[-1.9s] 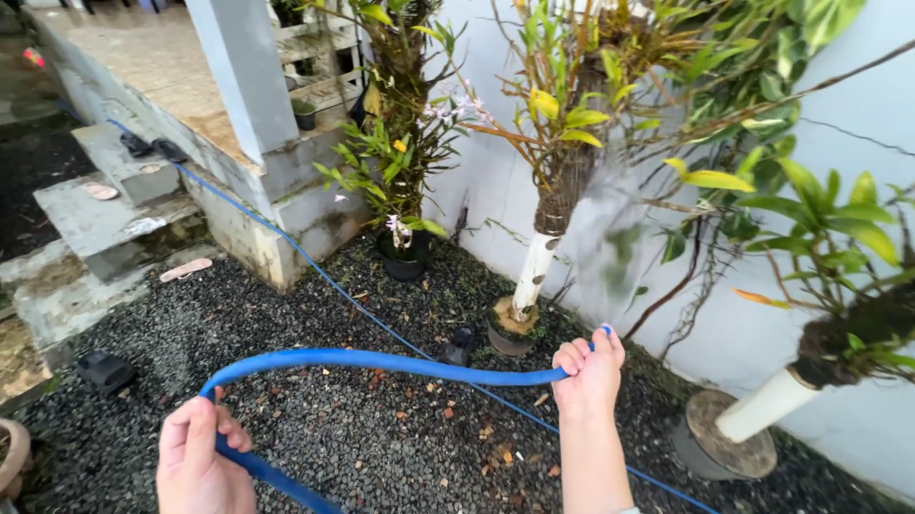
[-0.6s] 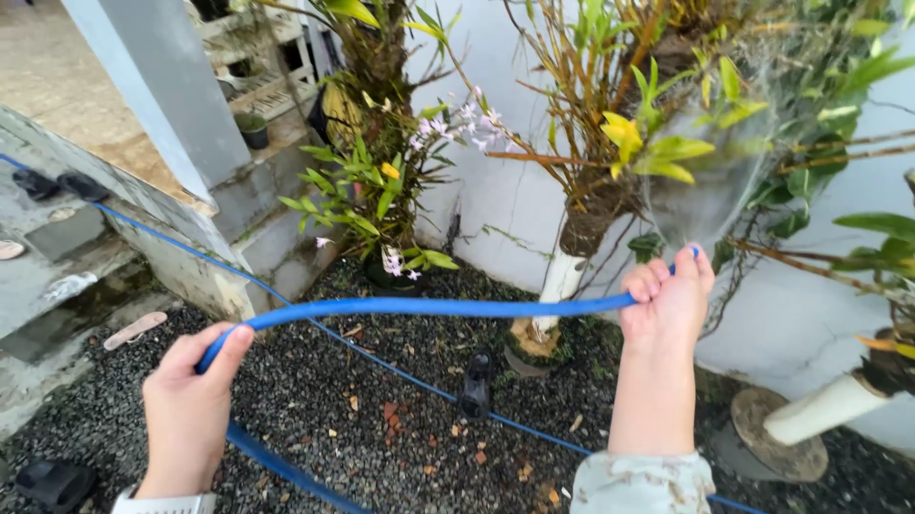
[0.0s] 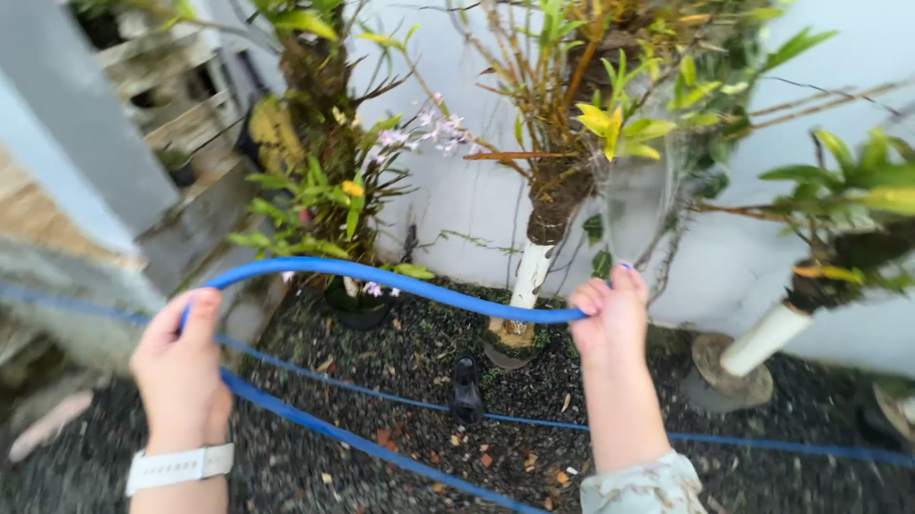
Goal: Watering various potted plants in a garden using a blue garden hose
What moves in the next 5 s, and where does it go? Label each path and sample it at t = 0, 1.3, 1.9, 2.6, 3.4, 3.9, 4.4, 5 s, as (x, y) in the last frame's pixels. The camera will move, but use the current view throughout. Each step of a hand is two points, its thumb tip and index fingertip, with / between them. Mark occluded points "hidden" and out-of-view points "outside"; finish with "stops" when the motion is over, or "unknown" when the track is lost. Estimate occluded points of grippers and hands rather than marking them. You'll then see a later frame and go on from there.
blue garden hose: (393, 281) (294, 193) (311, 299) (287, 303) outside outside outside outside
left hand: (210, 292)/(204, 288) (64, 233)/(64, 227) (63, 345)/(61, 333) (24, 357)/(34, 343) outside outside outside outside
right hand: (624, 269)/(622, 256) (592, 157)/(571, 161) (593, 298)/(582, 291) (603, 328)/(589, 323) (322, 163)/(309, 163) (218, 181)/(194, 174) (201, 207)/(167, 205) (269, 186)/(259, 187)

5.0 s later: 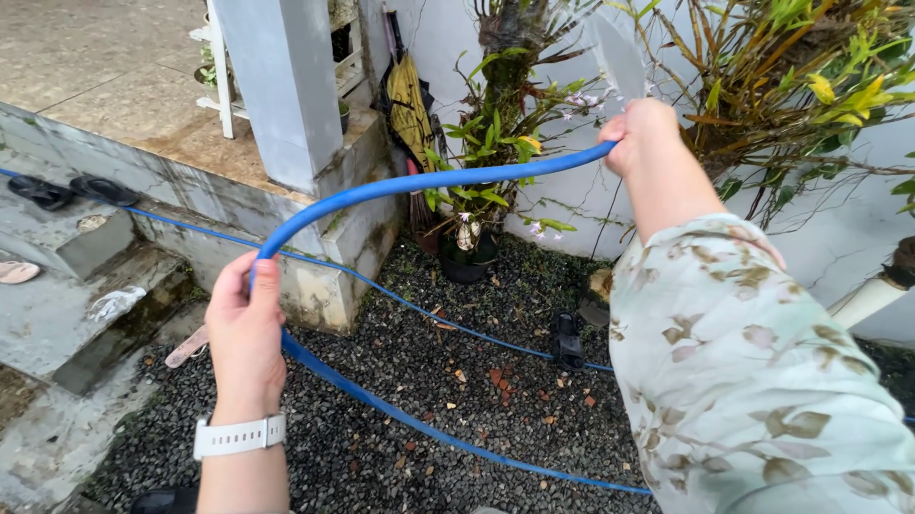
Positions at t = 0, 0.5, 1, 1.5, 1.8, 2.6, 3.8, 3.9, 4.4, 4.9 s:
blue garden hose: (422, 181) (567, 161) (591, 145) (600, 153) (581, 200) (492, 256) (432, 289) (433, 289) (468, 287) (497, 265)
left hand: (263, 258)/(266, 251) (485, 193)/(481, 189) (513, 165)/(506, 162) (533, 173)/(523, 172) (534, 202)/(528, 202) (463, 248)/(453, 242) (400, 289)/(390, 287) (401, 288)/(391, 286) (425, 288)/(421, 279) (453, 267)/(450, 258)
right hand: (635, 109)/(625, 110) (716, 77)/(712, 84) (724, 93)/(713, 93) (717, 101)/(718, 107) (687, 184)/(699, 189) (572, 269)/(581, 272) (522, 299)/(531, 301) (525, 297)/(534, 299) (556, 296)/(565, 301) (595, 270)/(603, 276)

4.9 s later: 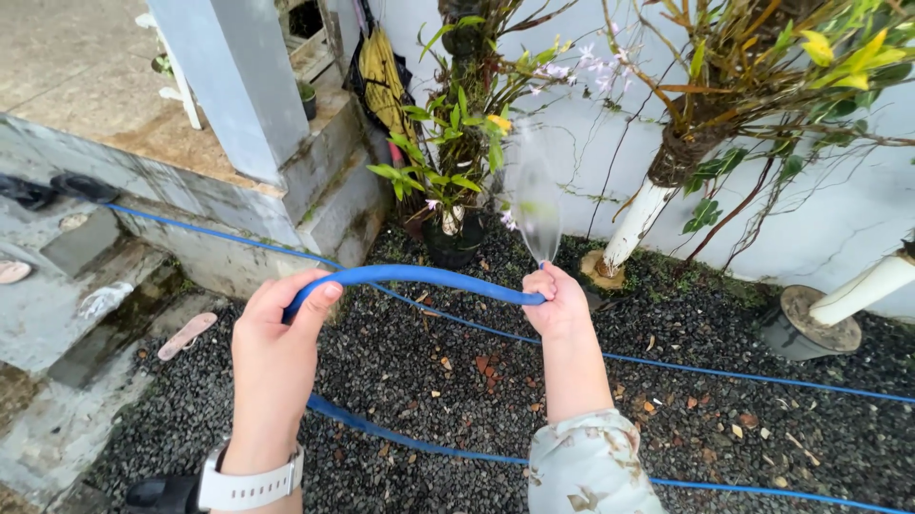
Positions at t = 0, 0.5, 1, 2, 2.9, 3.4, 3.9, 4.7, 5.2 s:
blue garden hose: (417, 273) (437, 264) (493, 262) (528, 287) (520, 209) (526, 195) (598, 266) (698, 374) (690, 399)
left hand: (332, 289)/(333, 278) (359, 276)/(361, 266) (427, 290)/(421, 277) (496, 290)/(488, 279) (434, 205)/(435, 202) (425, 188)/(427, 186) (491, 239)/(498, 238) (592, 334)/(597, 328) (604, 374)/(609, 362)
right hand: (546, 266)/(553, 274) (553, 266)/(549, 256) (590, 205)/(589, 203) (603, 249)/(613, 256) (688, 180)/(686, 187) (726, 172)/(726, 178) (863, 298)/(848, 319) outside outside

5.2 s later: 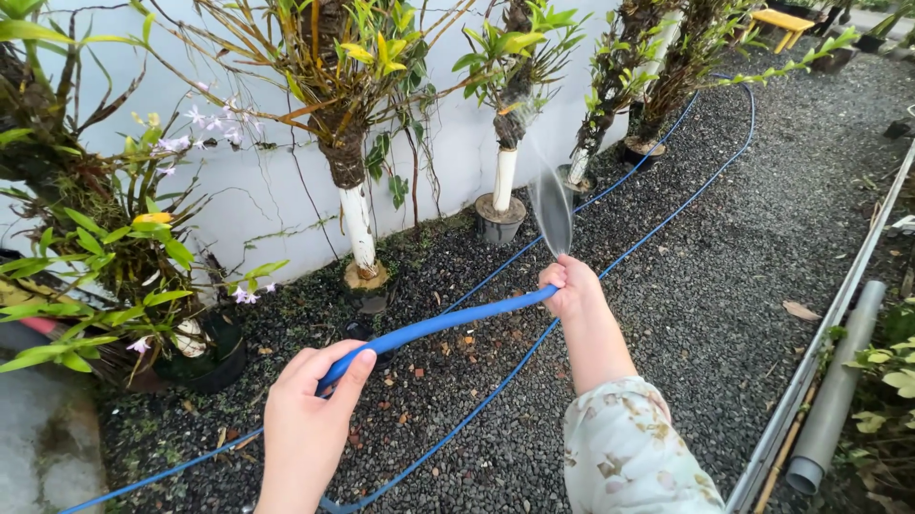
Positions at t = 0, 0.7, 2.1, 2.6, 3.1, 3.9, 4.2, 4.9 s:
blue garden hose: (446, 320) (467, 307) (533, 163) (474, 263) (260, 467) outside outside outside
left hand: (368, 357)/(369, 345) (386, 347)/(385, 331) (439, 201)/(410, 185) (380, 291)/(367, 267) outside outside outside outside
right hand: (563, 259)/(561, 259) (597, 235)/(597, 239) (673, 115)/(671, 115) (584, 244)/(580, 239) (358, 319)/(364, 317) (215, 445)/(220, 445) (180, 470)/(183, 471) outside

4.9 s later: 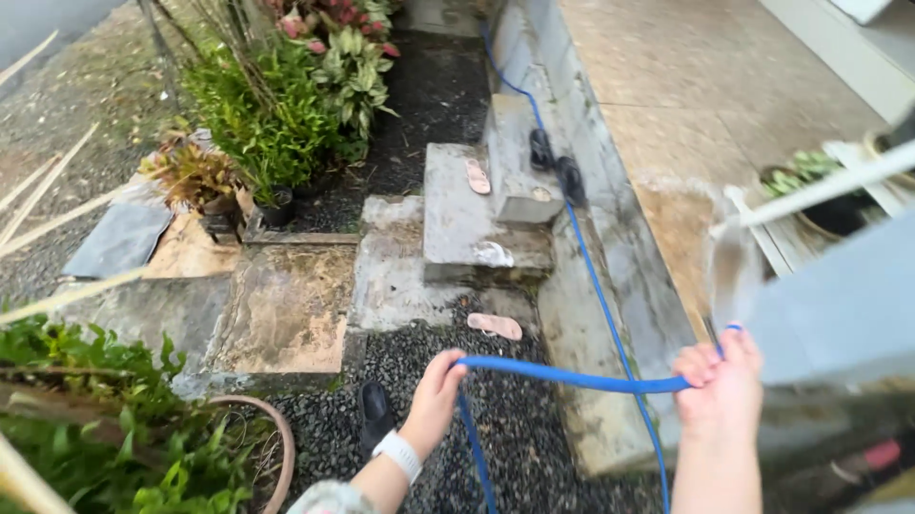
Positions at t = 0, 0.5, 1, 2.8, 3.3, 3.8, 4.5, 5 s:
blue garden hose: (565, 377) (550, 124) (562, 27) outside outside outside outside outside
left hand: (463, 368)/(470, 361) (470, 132)/(480, 135) (488, 66)/(494, 66) outside outside outside outside outside
right hand: (727, 328)/(735, 333) (649, 40)/(660, 43) outside unknown

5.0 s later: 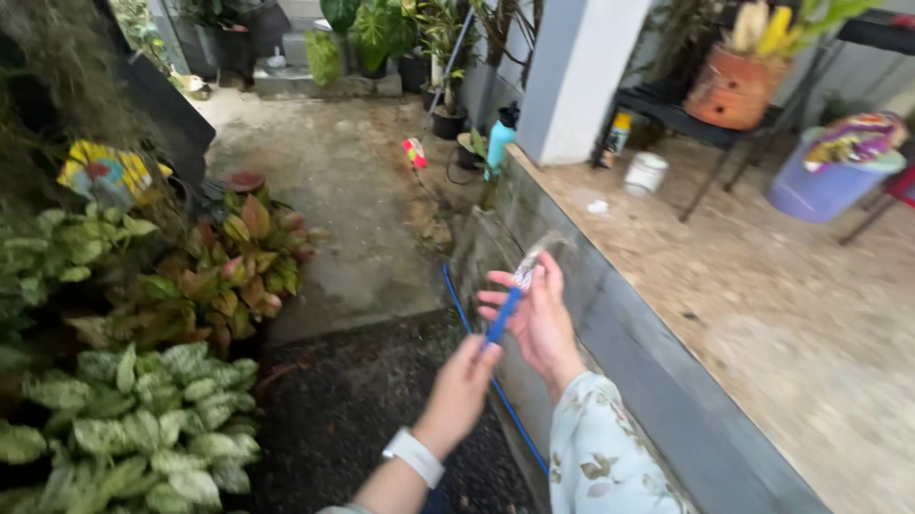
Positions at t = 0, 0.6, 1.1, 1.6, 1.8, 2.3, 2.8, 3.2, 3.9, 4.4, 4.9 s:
blue garden hose: (500, 321) (505, 229) (490, 180) (515, 145) (518, 145) (464, 143) (437, 106) (434, 104) (407, 82) (384, 43) outside
left hand: (496, 351)/(499, 359) (508, 244)/(515, 253) (497, 192)/(478, 193) unknown
right hand: (540, 269)/(533, 256) (509, 202)/(517, 189) (494, 135)/(496, 133) (531, 72)/(532, 74) (537, 72)/(541, 74) (501, 51)/(500, 53) (512, 74)/(501, 78) (511, 102)/(502, 101) (463, 57)/(455, 63) outside outside

